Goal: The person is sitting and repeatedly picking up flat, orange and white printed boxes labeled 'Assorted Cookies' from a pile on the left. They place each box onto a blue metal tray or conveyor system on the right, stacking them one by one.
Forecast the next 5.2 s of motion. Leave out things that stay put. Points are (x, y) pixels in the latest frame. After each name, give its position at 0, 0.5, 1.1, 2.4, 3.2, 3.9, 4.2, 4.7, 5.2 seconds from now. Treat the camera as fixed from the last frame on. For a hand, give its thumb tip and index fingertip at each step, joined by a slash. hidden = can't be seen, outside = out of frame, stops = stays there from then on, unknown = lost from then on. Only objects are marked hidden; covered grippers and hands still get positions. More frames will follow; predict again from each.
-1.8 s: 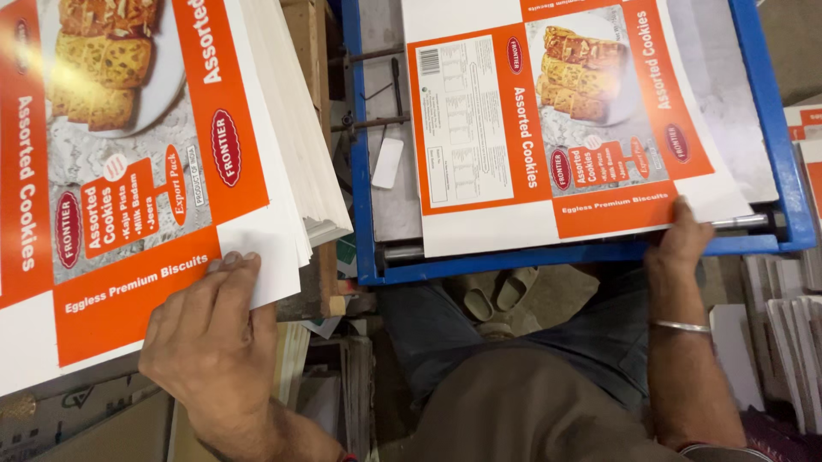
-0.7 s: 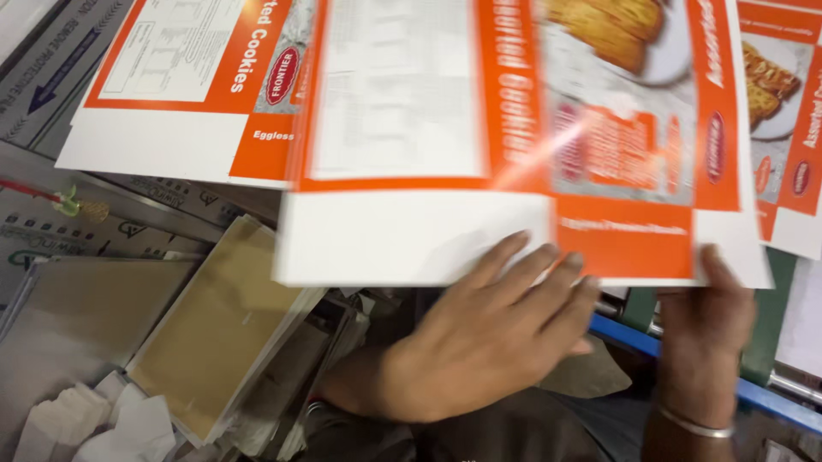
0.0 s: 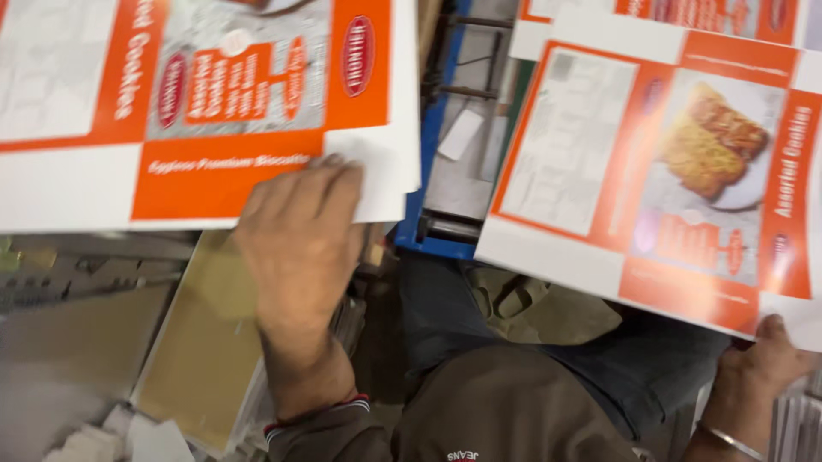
orange and white cookie box sheet: (661, 173) (681, 167) (681, 3) (681, 3) (681, 3) hidden hidden hidden hidden
orange and white cookie box sheet: (180, 96) (245, 55) (224, 38) (674, 185) (712, 157) (815, 62) stops
orange and white cookie box sheet: hidden hidden hidden (223, 75) (251, 48) (243, 43) (267, 61) (687, 131) (684, 164)
orange and white cookie box sheet: hidden hidden hidden hidden hidden hidden hidden (203, 73) (249, 71)
left hand: (353, 205)/(353, 170) (339, 205)/(346, 177) (293, 183)/(293, 154) outside (340, 212)/(344, 182) (297, 218)/(297, 180) (359, 208)/(352, 175) (503, 406)/(502, 347) (354, 190)/(358, 163)
right hand: (770, 318)/(799, 296) (770, 299)/(806, 289) (676, 268)/(665, 261) (770, 330)/(797, 313) (780, 274)/(810, 263) (662, 257)/(648, 245) (617, 252)/(591, 215) (707, 218)/(717, 191) (774, 311)/(808, 290)

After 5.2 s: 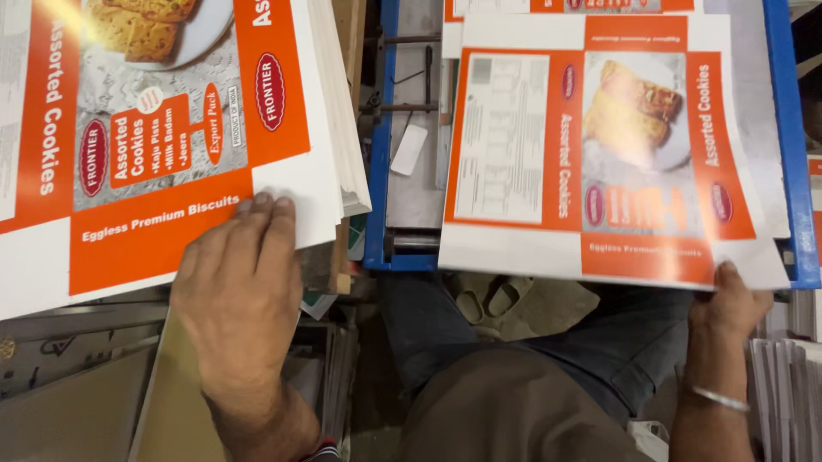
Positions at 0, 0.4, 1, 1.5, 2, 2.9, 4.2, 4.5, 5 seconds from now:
orange and white cookie box sheet: (597, 148) (613, 148) (646, 80) (646, 80) (646, 80) (646, 80) hidden hidden hidden
orange and white cookie box sheet: (135, 135) (156, 123) (118, 105) (344, 145) (573, 120) (607, 164) (650, 59) stops
orange and white cookie box sheet: hidden hidden (140, 114) (140, 114) (140, 114) (140, 114) (302, 163) (484, 146) (602, 154)
orange and white cookie box sheet: hidden hidden hidden hidden hidden hidden (8, 148) (8, 148) (113, 147)
left hand: (284, 228)/(281, 201) (269, 257)/(275, 230) (180, 237)/(178, 209) (528, 373)/(530, 320) (350, 249)/(326, 203) (311, 250)/(280, 194) (518, 324)/(500, 257) (389, 333)/(365, 284) (270, 258)/(266, 222)
right hand: (724, 263)/(749, 238) (719, 256)/(741, 236) (606, 237)/(595, 229) (567, 226)/(560, 191) (692, 233)/(713, 215) (726, 263)/(746, 245) (550, 220)/(528, 198) (684, 192)/(694, 161) (738, 269)/(764, 241)

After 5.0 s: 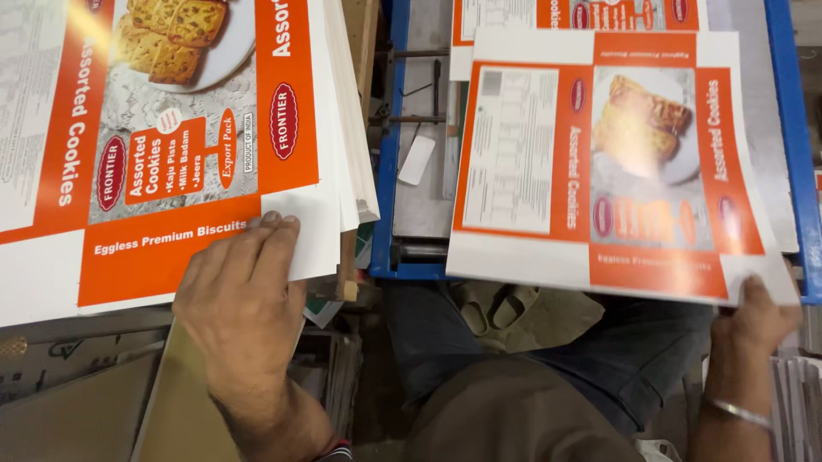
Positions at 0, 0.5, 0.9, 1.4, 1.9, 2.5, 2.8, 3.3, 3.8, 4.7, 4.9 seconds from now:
orange and white cookie box sheet: (610, 160) (614, 163) (601, 117) (615, 67) (615, 67) (615, 67) (615, 67) hidden hidden hidden hidden
orange and white cookie box sheet: (148, 141) (165, 123) (161, 121) (149, 94) (322, 163) (615, 122) (602, 180) (599, 133) (599, 94) stops
orange and white cookie box sheet: hidden hidden hidden (276, 210) (276, 210) (157, 158) (184, 157) (181, 140) (109, 144) (577, 101) (606, 130)
orange and white cookie box sheet: hidden hidden hidden hidden hidden hidden hidden hidden (299, 154) (299, 154) (128, 154)
left hand: (286, 252)/(285, 218) (277, 258)/(278, 232) (283, 294)/(272, 232) (194, 269)/(182, 230) (521, 299)/(527, 253) (288, 247)/(285, 213) (278, 255)/(267, 220) (262, 250)/(269, 222) (198, 222)/(189, 193) (302, 214)/(292, 171) (295, 221)/(292, 191)
right hand: (748, 279)/(774, 251) (740, 270)/(764, 245) (677, 229)/(679, 223) (598, 227)/(586, 214) (544, 236)/(528, 196) (736, 232)/(766, 217) (726, 299)/(751, 278) (702, 230)/(716, 219) (607, 232)/(592, 221) (715, 202)/(723, 183) (718, 239)/(749, 217)

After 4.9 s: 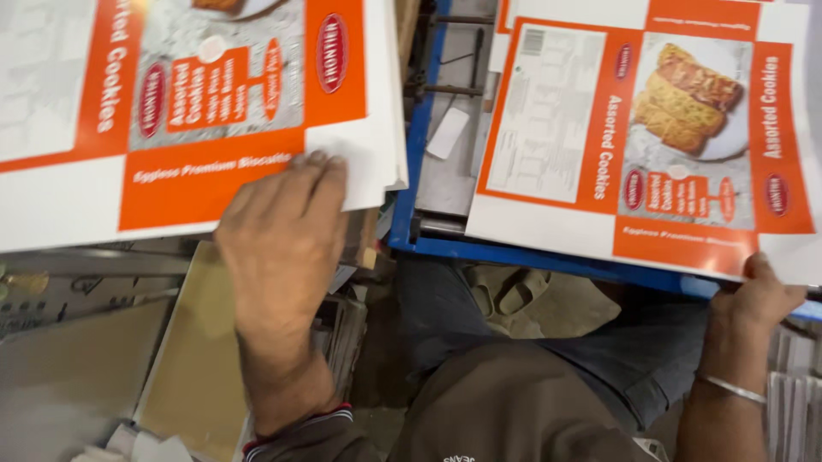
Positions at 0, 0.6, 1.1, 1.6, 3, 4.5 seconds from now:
orange and white cookie box sheet: (649, 128) (641, 172) (625, 110) (657, 59) (657, 59) hidden
orange and white cookie box sheet: (180, 103) (234, 67) (232, 49) (256, 62) (626, 183) (750, 50)
orange and white cookie box sheet: hidden hidden hidden hidden (229, 78) (440, 116)
left hand: (336, 192)/(338, 160) (314, 197)/(313, 171) (313, 217)/(305, 180) (341, 209)/(340, 170) (313, 192)/(305, 156) (493, 328)/(477, 251)
right hand: (755, 253)/(792, 233) (747, 296)/(774, 277) (669, 242)/(660, 234) (610, 231)/(588, 209) (751, 319)/(782, 297) (675, 194)/(673, 160)

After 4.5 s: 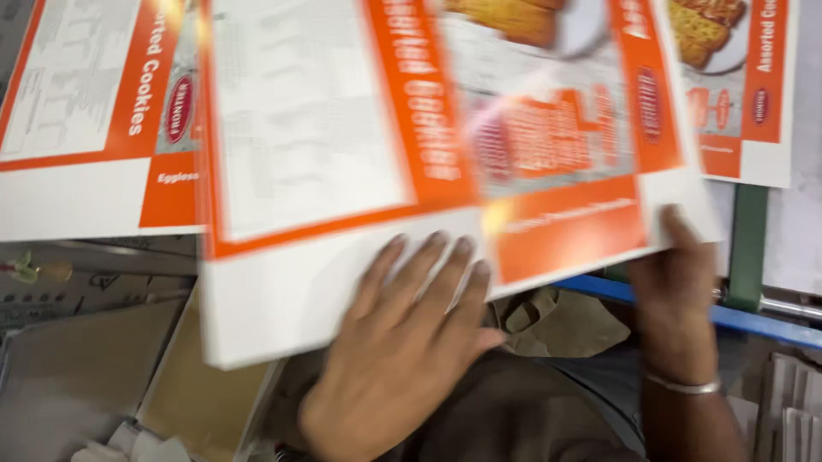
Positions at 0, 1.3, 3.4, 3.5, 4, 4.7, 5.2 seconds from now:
orange and white cookie box sheet: (443, 141) (644, 157) (576, 9) (576, 9) (576, 9) hidden hidden
orange and white cookie box sheet: (96, 109) (229, 76) (585, 149) (607, 157) (627, 144) (524, 117) (524, 117)
orange and white cookie box sheet: hidden hidden (110, 165) (110, 165) (208, 108) (90, 155) (396, 140)
left hand: (495, 340)/(479, 267) (333, 247)/(325, 184) (319, 212)/(311, 176) (320, 221)/(306, 173) (327, 220)/(315, 178) (252, 167)/(226, 110) (419, 295)/(387, 229)
right hand: (667, 211)/(664, 178) (777, 271)/(796, 255) (758, 244)/(776, 224) (758, 272)/(779, 252) (760, 259)/(784, 245) (650, 218)/(630, 209) (656, 188)/(648, 152)

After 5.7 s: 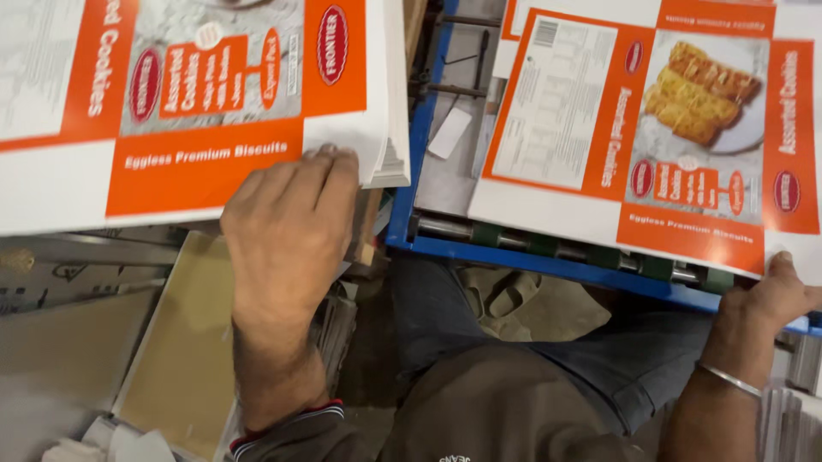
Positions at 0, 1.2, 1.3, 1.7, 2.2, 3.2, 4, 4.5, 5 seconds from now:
orange and white cookie box sheet: (649, 128) (696, 78) (696, 78) (696, 78) (696, 78) (696, 78) hidden hidden hidden
orange and white cookie box sheet: (180, 96) (248, 58) (243, 48) (306, 123) (494, 138) (660, 167) outside stops
orange and white cookie box sheet: hidden hidden hidden outside outside (228, 55) (200, 5) (417, 84) (644, 118)
left hand: (339, 181)/(345, 155) (307, 238)/(302, 175) (264, 209)/(257, 154) (487, 223)/(494, 166) (444, 281)/(417, 213) (325, 167)/(309, 149) (255, 165)/(260, 126) (513, 275)/(498, 202) (352, 143)/(329, 86)
right hand: (778, 256)/(807, 246) (674, 253)/(662, 245) (652, 254)/(638, 245) (608, 252)/(582, 211) (716, 201)/(721, 169) (745, 309)/(774, 290) (631, 234)/(617, 220) (613, 212)/(608, 184) (743, 249)/(770, 237)

